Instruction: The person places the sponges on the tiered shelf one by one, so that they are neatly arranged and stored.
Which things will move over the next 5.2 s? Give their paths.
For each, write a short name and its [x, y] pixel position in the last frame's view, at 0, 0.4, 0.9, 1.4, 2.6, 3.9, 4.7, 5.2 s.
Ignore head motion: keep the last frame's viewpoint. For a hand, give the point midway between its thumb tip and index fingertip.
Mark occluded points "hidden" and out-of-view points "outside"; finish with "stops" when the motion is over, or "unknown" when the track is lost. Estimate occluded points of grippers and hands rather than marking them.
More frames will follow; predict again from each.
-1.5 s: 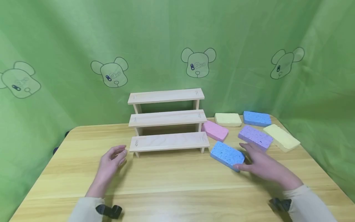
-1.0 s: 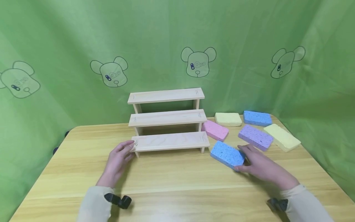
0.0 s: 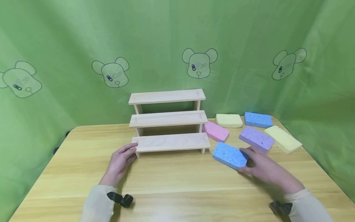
blue sponge: [230, 156] [234, 154] [234, 150] [234, 146] [225, 134] [203, 122] [192, 116] [187, 113]
right hand: [246, 158] [250, 156] [250, 150] [251, 146] [243, 136] [222, 123] [212, 116] [206, 112]

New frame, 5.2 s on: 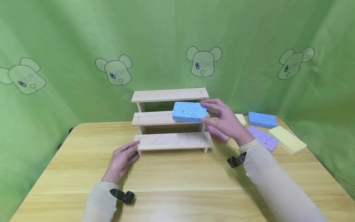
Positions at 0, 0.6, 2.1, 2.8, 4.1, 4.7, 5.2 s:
blue sponge: [190, 112] [183, 106] [167, 97] [163, 93] [161, 92] stops
right hand: [209, 112] [203, 106] [186, 95] [181, 91] [178, 90] [199, 93] [213, 104]

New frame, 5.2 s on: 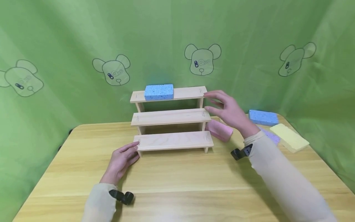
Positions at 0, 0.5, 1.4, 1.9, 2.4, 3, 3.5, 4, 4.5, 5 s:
pink sponge: [220, 130] [220, 130] [220, 130] [220, 130] [220, 130] [220, 130] [219, 129] [220, 128] [223, 129] [227, 127]
right hand: [213, 102] [226, 109] [241, 123] [240, 128] [238, 130] [236, 130] [233, 133] [236, 130] [238, 129] [245, 128]

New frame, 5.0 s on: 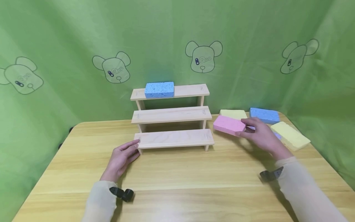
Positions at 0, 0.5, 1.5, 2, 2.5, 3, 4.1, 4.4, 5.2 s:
pink sponge: [229, 126] [234, 124] [236, 117] [232, 114] [228, 112] [222, 111] [205, 104] [202, 101] [197, 95]
right hand: [246, 126] [252, 125] [256, 118] [253, 115] [248, 113] [243, 112] [224, 104] [222, 101] [216, 94]

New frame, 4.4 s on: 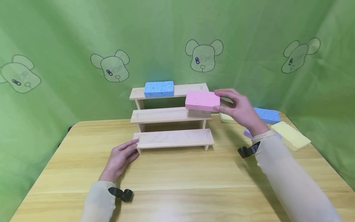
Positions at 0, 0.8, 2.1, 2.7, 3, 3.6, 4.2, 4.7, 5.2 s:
pink sponge: [202, 101] [197, 94] [193, 87] stops
right hand: [222, 101] [216, 94] [212, 86] [212, 85] [217, 83] [231, 93] [252, 112] [267, 124] [275, 132]

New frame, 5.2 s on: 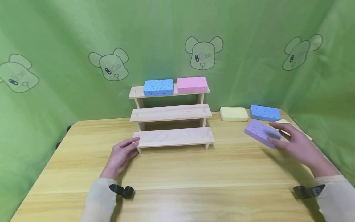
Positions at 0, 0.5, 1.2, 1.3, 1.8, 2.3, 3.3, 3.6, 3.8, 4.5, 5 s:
purple sponge: [262, 133] [262, 133] [263, 134] [263, 134] [261, 134] [259, 135] [253, 132] [251, 130] [249, 129] [243, 126] [239, 123]
right hand: [276, 130] [282, 133] [279, 137] [278, 137] [276, 137] [275, 137] [271, 134] [270, 132] [268, 131] [262, 128] [260, 126]

